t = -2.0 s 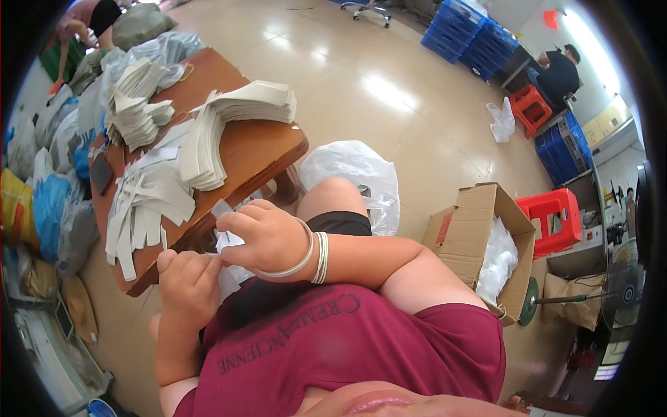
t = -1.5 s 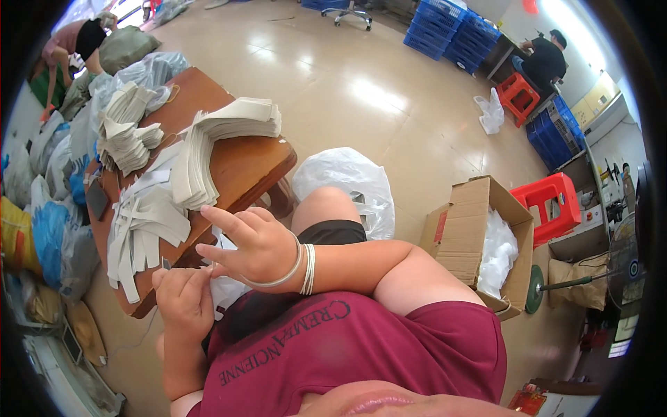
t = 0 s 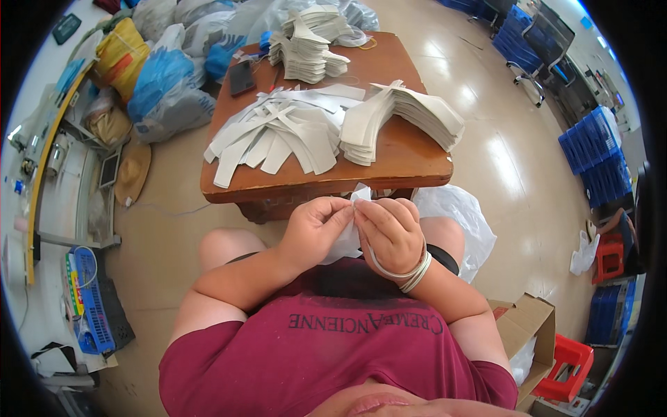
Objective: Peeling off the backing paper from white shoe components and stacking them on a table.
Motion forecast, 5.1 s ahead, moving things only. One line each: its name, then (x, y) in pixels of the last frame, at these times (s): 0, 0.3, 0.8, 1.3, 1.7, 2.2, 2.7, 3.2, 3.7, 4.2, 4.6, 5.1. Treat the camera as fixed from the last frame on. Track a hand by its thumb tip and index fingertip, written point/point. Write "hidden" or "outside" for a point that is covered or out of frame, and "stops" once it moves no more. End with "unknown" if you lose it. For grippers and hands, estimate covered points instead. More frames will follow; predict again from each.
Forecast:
white Y-shaped shoe component: (352, 205) (348, 202) (320, 180) (344, 227) (337, 205) (232, 140) (295, 174) (324, 156) (368, 128) (399, 90) (393, 89) (391, 91)
bunch of translucent white backing paper: (349, 229) (342, 244) (335, 225) (346, 247) (346, 244) (360, 221) (386, 232) (368, 237) (410, 211) (421, 182) stops
left hand: (348, 210)/(354, 209) (346, 206)/(351, 205) (307, 163)/(310, 162) (343, 199)/(355, 198) (346, 205)/(362, 208) (194, 129)/(204, 140) (266, 170)/(290, 183) (308, 147)/(330, 158) (335, 122)/(343, 105) (380, 108)/(386, 91) (375, 113)/(377, 90) (378, 117)/(369, 98)
right hand: (361, 221)/(360, 213) (361, 226)/(362, 221) (348, 248)/(356, 247) (349, 251)/(362, 245) (360, 245)/(368, 245) (389, 250)/(397, 249) (391, 256)/(410, 246) (392, 239)/(410, 241) (451, 180)/(458, 192) (451, 120)/(453, 125) (452, 128)/(456, 134) (440, 123)/(451, 120)

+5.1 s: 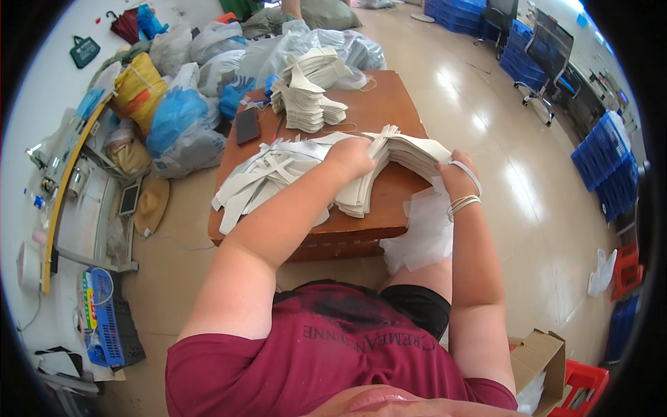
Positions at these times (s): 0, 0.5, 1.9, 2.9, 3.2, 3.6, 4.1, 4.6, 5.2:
white Y-shaped shoe component: hidden hidden (260, 159) (320, 290) (327, 286) (326, 282) (328, 285) (327, 271) (320, 265)
bunch of translucent white backing paper: (423, 229) (426, 227) (325, 282) (313, 288) (315, 283) (318, 294) (321, 295) (323, 287) (318, 292)
left hand: (374, 164)/(366, 145) (374, 162)/(362, 149) (257, 167)/(259, 152) (318, 287)/(324, 281) (321, 295)/(327, 285) (316, 294)/(327, 286) (323, 287)/(326, 281) (323, 277)/(323, 271) (318, 269)/(320, 266)
right hand: (438, 165)/(450, 160) (443, 166)/(457, 163) (346, 301)/(343, 297) (340, 298)/(324, 291) (346, 293)/(332, 291) (339, 287)/(332, 281) (340, 292)/(332, 289) (335, 283)/(328, 275) (331, 286)/(321, 274)

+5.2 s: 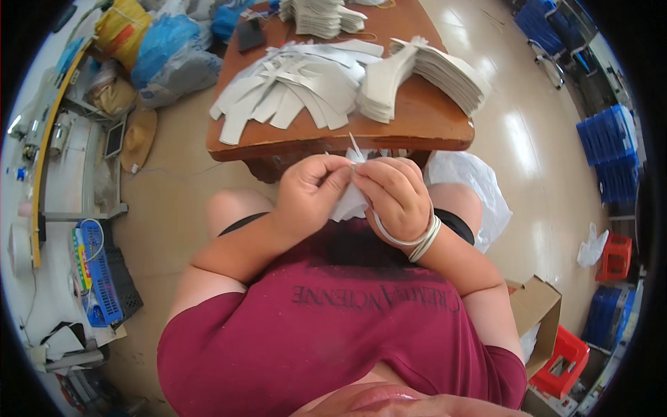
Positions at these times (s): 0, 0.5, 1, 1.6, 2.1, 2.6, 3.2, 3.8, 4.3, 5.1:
white Y-shaped shoe component: (352, 167) (355, 171) (366, 177) (355, 173) (363, 184) (361, 177) (364, 166) (342, 163) (325, 143) (290, 108)
bunch of translucent white backing paper: (351, 198) (353, 198) (361, 195) (352, 200) (358, 202) (351, 206) (353, 205) (342, 205) (348, 186) (407, 191)
left hand: (348, 172)/(350, 168) (349, 173)/(350, 168) (351, 181)/(357, 174) (341, 172)/(347, 162) (348, 193)/(362, 181) (354, 180)/(359, 176) (351, 167)/(357, 169) (335, 145)/(342, 152) (312, 124)/(316, 128) (267, 118)/(274, 93)
right hand: (365, 191)/(358, 174) (368, 185)/(361, 178) (381, 185)/(382, 176) (381, 194)/(375, 183) (378, 191)/(375, 185) (368, 191)/(365, 182) (372, 190)/(367, 176) (361, 199)/(363, 196) (358, 222)/(354, 219) (433, 190)/(442, 190)

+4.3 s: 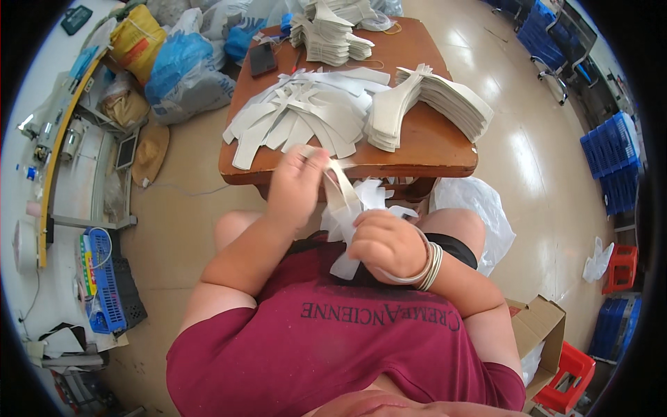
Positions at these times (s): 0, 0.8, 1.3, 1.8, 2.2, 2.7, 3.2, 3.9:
white Y-shaped shoe component: (332, 172) (300, 142) (402, 152) (413, 175) (414, 161) (396, 186) (425, 56) (424, 74)
bunch of translucent white backing paper: (354, 214) (411, 217) (412, 222) (408, 220) (405, 222) (427, 230) (457, 172) (460, 173)
left hand: (321, 153)/(324, 157) (279, 151)/(286, 127) (396, 155)/(395, 157) (409, 185)/(394, 184) (411, 154)/(402, 167) (343, 176)/(362, 160) (396, 77)/(400, 73) (397, 105)/(398, 90)
right hand: (363, 248)/(359, 245) (436, 216)/(445, 216) (447, 222)/(439, 228) (399, 217)/(423, 211) (415, 221)/(430, 213) (458, 221)/(473, 223) (499, 105)/(505, 117) (487, 110)/(495, 122)

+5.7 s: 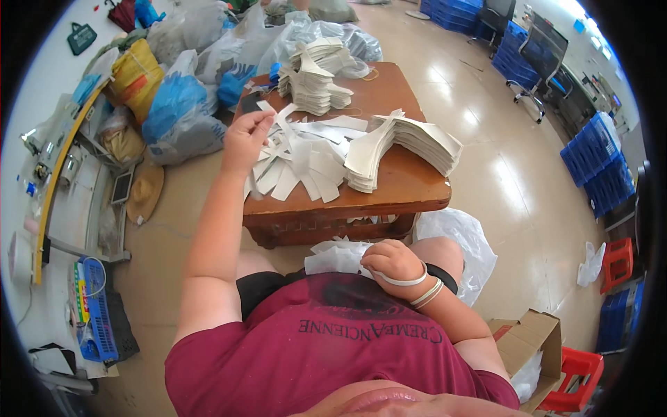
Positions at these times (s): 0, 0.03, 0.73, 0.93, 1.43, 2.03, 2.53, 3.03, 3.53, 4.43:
white Y-shaped shoe component: (279, 118) (278, 119) (346, 236) (357, 243) (339, 251) (337, 252) (346, 239) (354, 241) (344, 234) (330, 246)
bunch of translucent white backing paper: (339, 256) (338, 257) (348, 267) (353, 272) (353, 275) (350, 278) (349, 275) (358, 268) (350, 265) (341, 270)
left hand: (275, 127)/(272, 123) (274, 125)/(269, 118) (344, 238)/(343, 228) (349, 246)/(355, 237) (350, 263)/(361, 252) (350, 253)/(356, 246) (349, 243)/(352, 239) (359, 250)/(361, 239) (348, 238)/(351, 234) (345, 220)/(353, 228)
right hand: (371, 268)/(365, 265) (371, 268)/(366, 265) (371, 260)/(361, 253) (371, 259)/(362, 248) (374, 252)/(367, 243) (365, 260)/(362, 253) (364, 249)/(361, 242) (374, 245)/(371, 241) (364, 247)/(362, 240) (362, 246)/(366, 247)

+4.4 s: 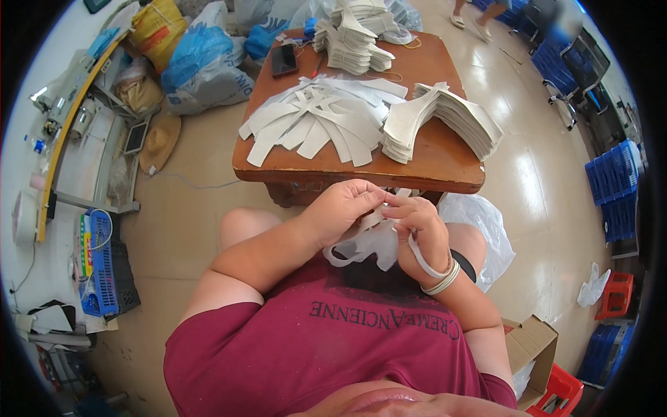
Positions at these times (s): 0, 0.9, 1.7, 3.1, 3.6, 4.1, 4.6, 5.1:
white Y-shaped shoe component: (373, 217) (206, 122) (397, 169) (439, 90) stops
white Y-shaped shoe component: hidden hidden hidden hidden (302, 104) (305, 90) (389, 218) (395, 226)
bunch of translucent white backing paper: (370, 243) (406, 223) (418, 233) (458, 198) (406, 218) (377, 230) (377, 259) (390, 250)
left hand: (379, 188)/(386, 197) (183, 134)/(191, 119) (347, 168)/(368, 140) (410, 106)/(397, 86) (299, 116)/(294, 104) (297, 94)/(306, 77) (378, 224)/(392, 202) (382, 227)/(394, 217)
right hand: (395, 220)/(401, 221) (432, 231)/(442, 229) (446, 236)/(464, 240) (483, 132)/(497, 137) (410, 238)/(429, 233) (390, 255)/(402, 251) (388, 257)/(378, 250) (400, 237)/(402, 233)

